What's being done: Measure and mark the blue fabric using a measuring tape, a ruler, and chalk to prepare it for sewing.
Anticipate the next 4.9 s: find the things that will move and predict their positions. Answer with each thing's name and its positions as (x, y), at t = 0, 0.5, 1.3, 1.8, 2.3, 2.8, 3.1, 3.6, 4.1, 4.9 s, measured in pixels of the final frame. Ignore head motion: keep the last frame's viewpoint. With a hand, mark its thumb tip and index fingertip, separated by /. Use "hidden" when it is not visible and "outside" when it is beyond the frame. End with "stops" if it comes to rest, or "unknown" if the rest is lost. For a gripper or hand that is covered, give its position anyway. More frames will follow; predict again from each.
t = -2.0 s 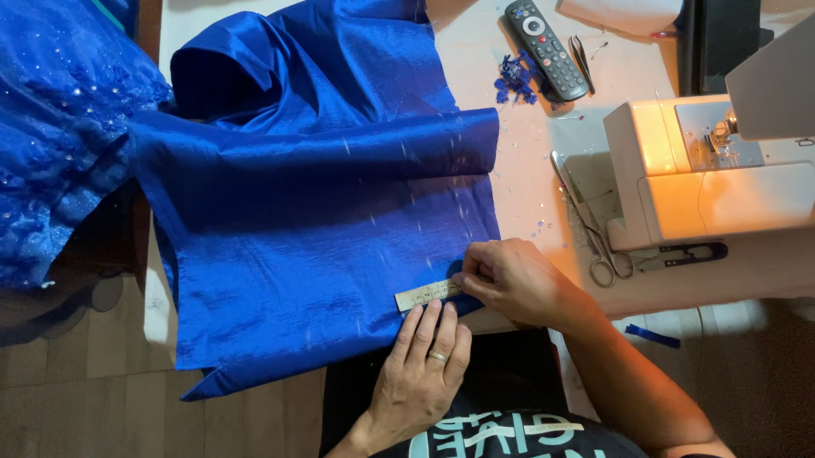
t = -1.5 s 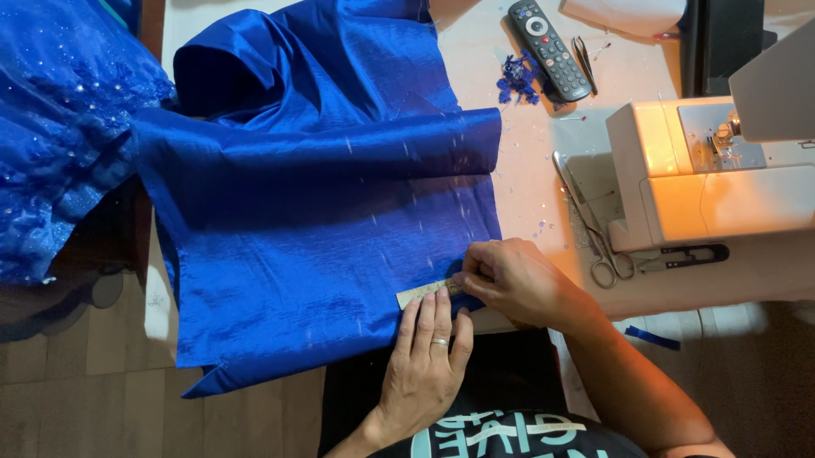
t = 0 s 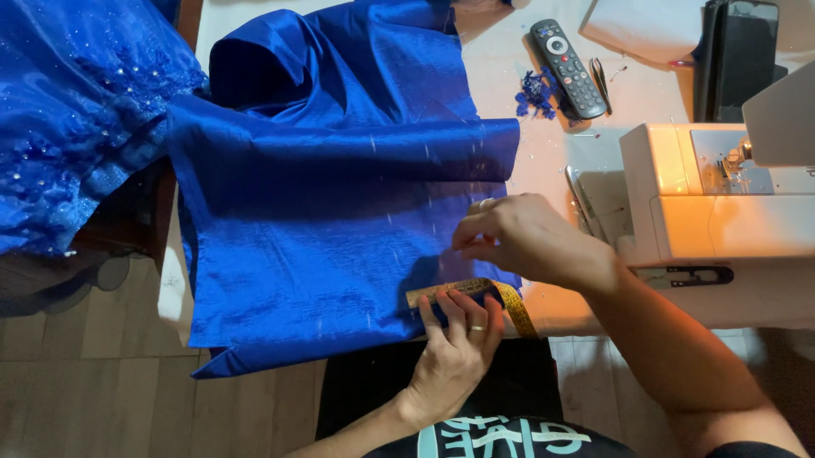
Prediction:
yellow measuring tape: (458, 288) (514, 322) (514, 323) (457, 291) (455, 292) (390, 308) (417, 309) (418, 306) (418, 301) (416, 299)
white tailor's chalk: hidden (399, 305) (435, 254) (461, 218) hidden hidden hidden hidden hidden hidden
left hand: (479, 330)/(487, 298) (467, 332)/(482, 307) (472, 338)/(488, 307) (481, 333)/(485, 302) (462, 342)/(472, 323) (413, 356)/(427, 338) (409, 344)/(414, 338) (435, 359)/(437, 350) (447, 344)/(434, 332) (443, 344)/(445, 323)
right hand: (463, 252)/(459, 249) (404, 300)/(411, 300) (405, 310)/(418, 304) (464, 229)/(448, 224) (492, 295)/(497, 287) (424, 302)/(422, 316) (437, 294)/(453, 292) stops

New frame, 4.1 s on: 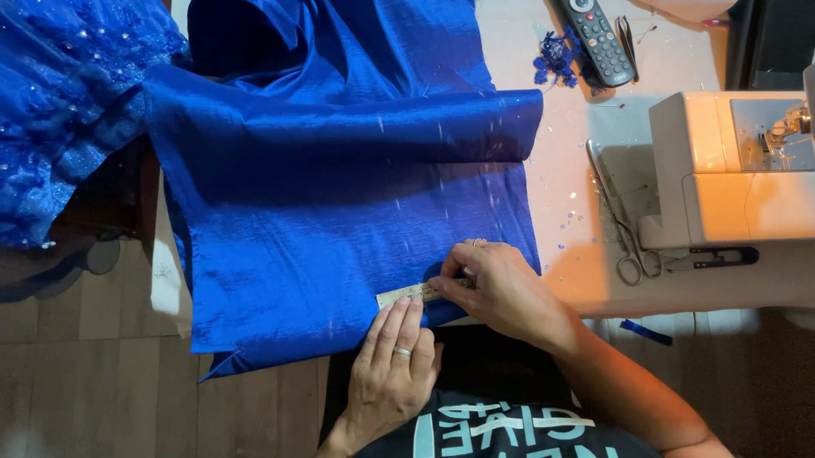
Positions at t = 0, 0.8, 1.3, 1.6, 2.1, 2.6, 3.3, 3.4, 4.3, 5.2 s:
yellow measuring tape: (410, 294) (408, 291) (408, 289) (407, 289) (406, 289) (405, 287) (416, 292) (401, 293) (494, 311) (430, 291)
white tailor's chalk: hidden hidden hidden hidden hidden hidden (401, 260) (383, 278) hidden (369, 243)
left hand: (441, 340)/(427, 328) (437, 340)/(438, 317) (440, 338)/(438, 318) (440, 338)/(438, 320) (441, 339)/(439, 319) (439, 337)/(440, 315) (438, 334)/(439, 307) stops
right hand: (433, 282)/(446, 284) (432, 283)/(447, 284) (434, 279)/(447, 279) (435, 280)/(446, 279) (433, 280)/(445, 281) (432, 281)/(445, 280) (398, 263)/(394, 269) (379, 285)/(381, 282) (369, 301)/(384, 297) (377, 251)/(365, 235)

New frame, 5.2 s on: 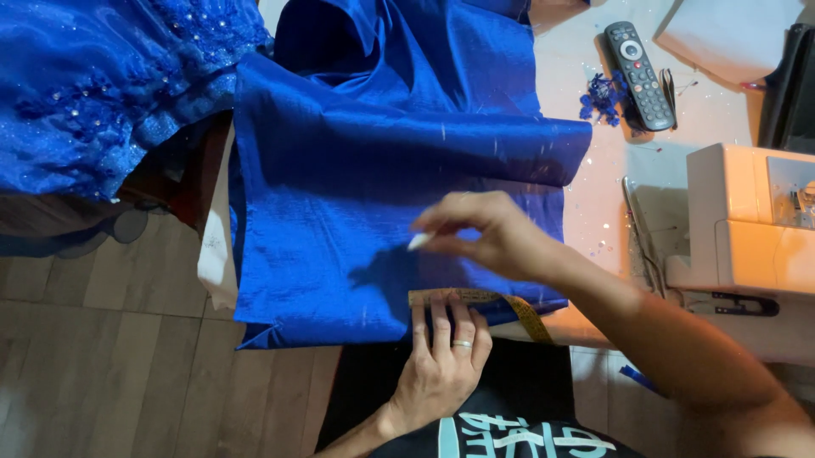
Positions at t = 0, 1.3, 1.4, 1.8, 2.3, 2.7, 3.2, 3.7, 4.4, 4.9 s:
yellow measuring tape: (467, 295) (457, 261) (457, 260) (455, 258) (465, 257) (520, 305) (518, 301) (519, 299) (484, 262) (500, 276)
white tailor's chalk: (419, 240) hidden hidden hidden hidden (397, 265) hidden hidden (558, 211) hidden
left hand: (473, 339)/(472, 310) (491, 356)/(457, 281) (491, 353)/(462, 281) (490, 346)/(467, 281) (484, 342)/(471, 274) (481, 348)/(473, 271) (483, 344)/(473, 270) (485, 343)/(475, 270) (507, 358)/(480, 279) (503, 360)/(476, 269)
right hand: (425, 250)/(416, 232) (477, 253)/(492, 259) (477, 252)/(493, 258) (476, 251)/(491, 258) (480, 217)/(470, 214) (410, 268)/(398, 262) (397, 272)/(407, 268) (399, 267)/(406, 264) (561, 209)/(568, 240) (559, 385)/(574, 389)

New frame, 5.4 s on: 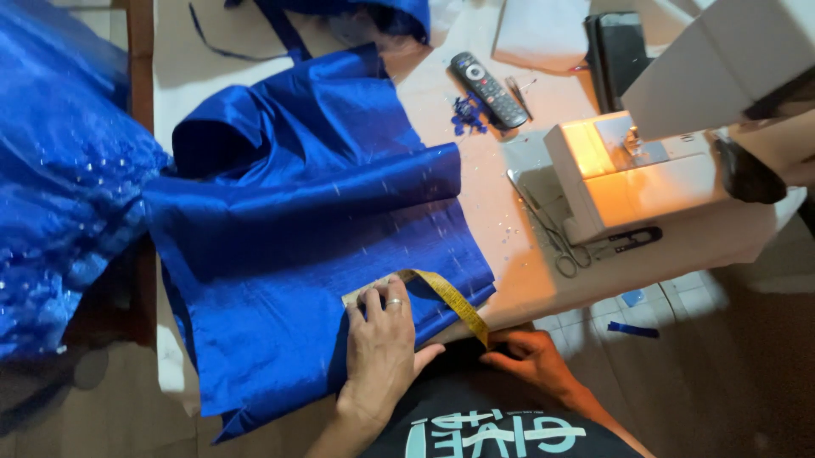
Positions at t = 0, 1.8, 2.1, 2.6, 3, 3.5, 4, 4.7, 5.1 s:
yellow measuring tape: (427, 276) (479, 232) (478, 225) (411, 262) (393, 251) (389, 242) (392, 242) (500, 212) (357, 260)
left hand: (442, 350)/(393, 277) (438, 344)/(392, 272) (439, 339)/(399, 271) (431, 338)/(421, 284) (468, 342)/(405, 282) (458, 310)/(385, 257) (466, 303)/(398, 250) (480, 328)/(403, 246) (470, 331)/(407, 247)
right hand: (484, 361)/(483, 345) outside (590, 107)/(535, 112) (439, 261)/(434, 237) (422, 232)/(428, 231) (419, 232)/(426, 231) (411, 235)/(424, 229) (327, 268)/(320, 259) (337, 256)/(330, 248)

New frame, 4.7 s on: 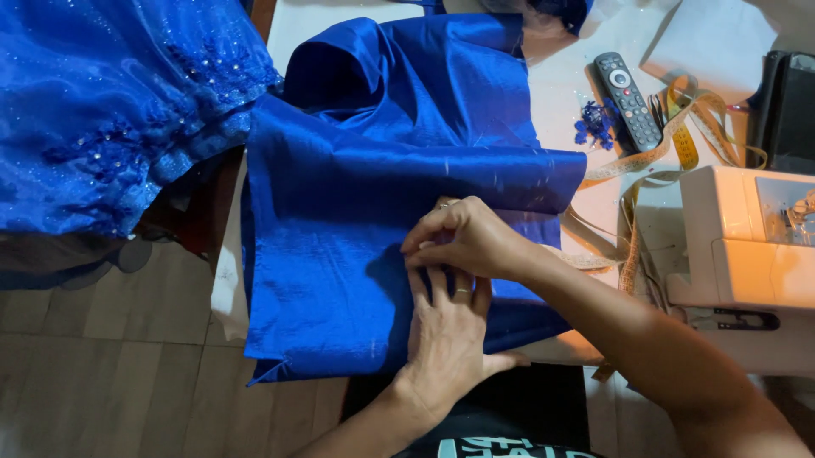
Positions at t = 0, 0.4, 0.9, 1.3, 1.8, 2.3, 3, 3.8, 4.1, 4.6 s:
blue satin fabric: (405, 201) (405, 201) (405, 201) (405, 201) (405, 201) (405, 201) (405, 201) (407, 203) (416, 207) (424, 220)
yellow measuring tape: (586, 262) (426, 258) (617, 173) (618, 174) (618, 169) (472, 254) (480, 253) (552, 252) (544, 248) (563, 291)
white tailor's chalk: (425, 246) (418, 245) hidden hidden hidden (453, 202) hidden hidden hidden hidden
left hand: (525, 363)/(478, 262) (512, 360)/(480, 263) (509, 358)/(476, 269) (509, 360)/(478, 261) (509, 358)/(477, 261) (518, 365)/(482, 262) (305, 256)/(249, 227) (291, 240)/(256, 227) (308, 237)/(252, 272) (302, 298)/(267, 330)
right hand: (408, 263)/(403, 252) (418, 253)/(411, 242) (406, 269)/(415, 262) (402, 263)/(415, 261) (403, 265)/(411, 264) (460, 217)/(439, 183) (525, 268)/(534, 249) (580, 254)/(577, 238) (574, 244)/(560, 237) (583, 284)/(599, 300)

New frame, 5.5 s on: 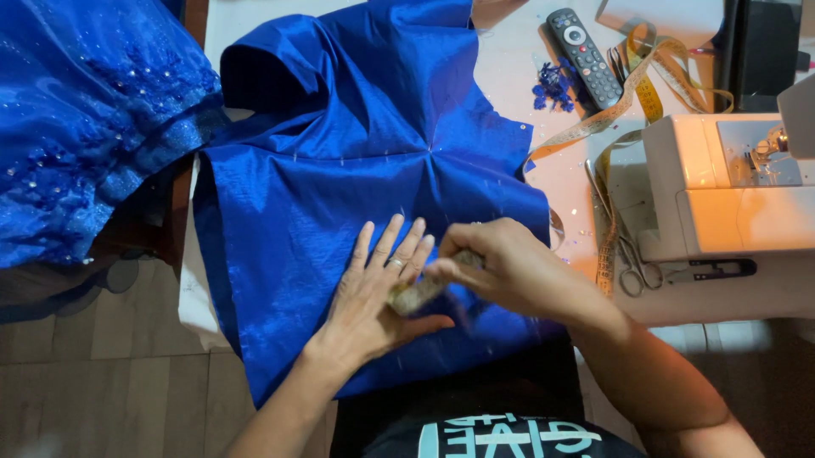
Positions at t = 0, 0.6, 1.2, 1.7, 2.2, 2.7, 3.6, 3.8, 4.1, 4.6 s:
yellow measuring tape: (427, 290) (415, 281) (438, 270) (406, 277) (420, 274) (429, 272) (437, 268) (433, 270) (419, 273) (395, 280)
white tailor's chalk: hidden hidden hidden hidden hidden hidden (467, 218) (420, 241) (403, 246) hidden
left hand: (453, 323)/(434, 236) (407, 320)/(408, 308) (427, 308)/(418, 264) (441, 337)/(419, 323) (464, 347)/(419, 315) (477, 354)/(427, 310) (481, 371)/(433, 301) (479, 372)/(431, 299) (476, 371)/(433, 297) (476, 369)/(437, 295)
right hand: (430, 270)/(446, 274) (421, 277)/(437, 268) (432, 277)/(447, 263) (432, 274)/(447, 265) (448, 269)/(464, 268) (449, 268)/(471, 269) (464, 213)/(452, 210) (417, 240)/(406, 234) (399, 248)/(383, 236) (387, 272)/(378, 263)

